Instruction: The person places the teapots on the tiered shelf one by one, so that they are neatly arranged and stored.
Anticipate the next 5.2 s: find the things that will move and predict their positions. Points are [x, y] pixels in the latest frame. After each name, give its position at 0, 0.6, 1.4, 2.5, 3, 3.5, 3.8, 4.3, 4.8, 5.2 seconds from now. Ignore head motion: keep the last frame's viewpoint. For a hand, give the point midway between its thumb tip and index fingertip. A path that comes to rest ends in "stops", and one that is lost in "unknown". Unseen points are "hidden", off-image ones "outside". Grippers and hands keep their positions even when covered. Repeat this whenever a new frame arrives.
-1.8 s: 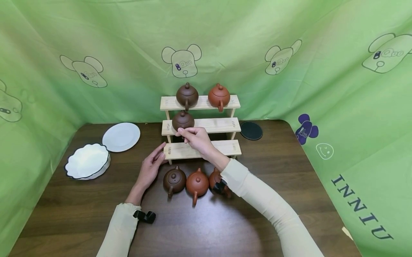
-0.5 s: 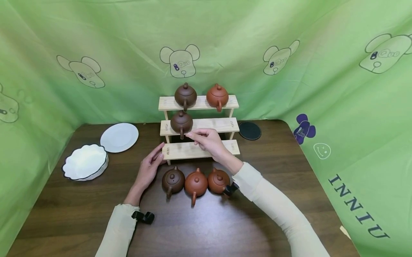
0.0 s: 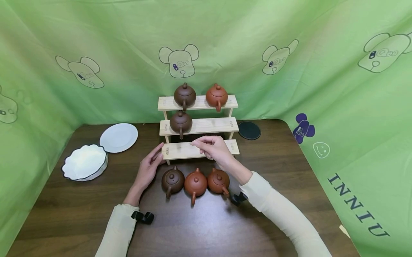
red clay teapot: [218, 181] [218, 181] [218, 181] [218, 181] [218, 181] [219, 181] [219, 181] [220, 181] [222, 173] [222, 166]
right hand: [194, 143] [211, 149] [230, 163] [234, 191] [229, 196] [225, 197] [225, 196] [227, 196] [227, 189] [227, 180]

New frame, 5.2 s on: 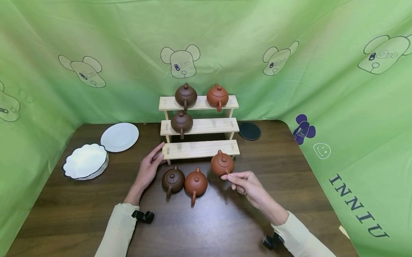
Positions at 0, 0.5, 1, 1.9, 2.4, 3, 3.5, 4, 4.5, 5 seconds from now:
red clay teapot: [223, 165] [220, 155] [219, 141] [215, 127] [214, 123] stops
right hand: [227, 180] [225, 168] [224, 151] [216, 136] [215, 130] [216, 127] [216, 127] [217, 128] [221, 131] [225, 137]

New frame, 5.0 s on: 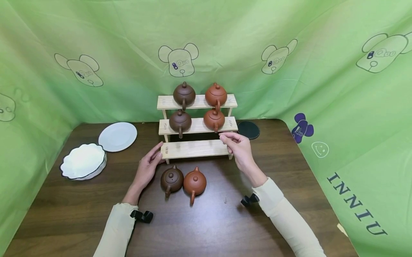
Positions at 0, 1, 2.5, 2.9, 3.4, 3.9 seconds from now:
right hand: [223, 136] [217, 161] [198, 204] [193, 205] [194, 206] [195, 201]

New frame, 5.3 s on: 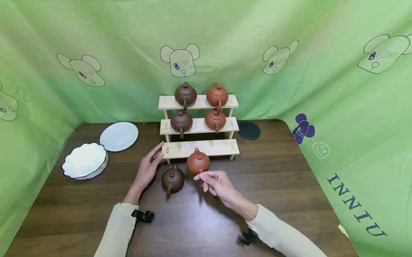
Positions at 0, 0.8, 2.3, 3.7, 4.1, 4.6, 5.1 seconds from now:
red clay teapot: [198, 163] [190, 151] [185, 146] stops
right hand: [199, 179] [190, 165] [184, 158] [192, 161] [194, 169] [187, 187] [180, 197]

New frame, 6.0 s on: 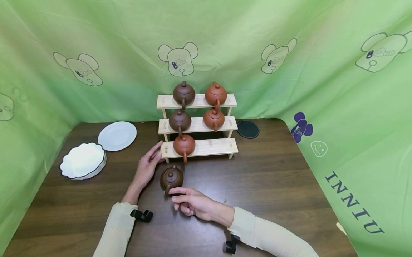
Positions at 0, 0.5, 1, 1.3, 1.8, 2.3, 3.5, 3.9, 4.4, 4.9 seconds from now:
dark brown clay teapot: [172, 178] [174, 179] [175, 182] [178, 181] [191, 181] [203, 176] [218, 148] [216, 145] stops
right hand: [170, 199] [178, 196] [180, 197] [184, 196] [199, 194] [212, 189] [222, 159] [220, 155] [218, 152] [223, 154]

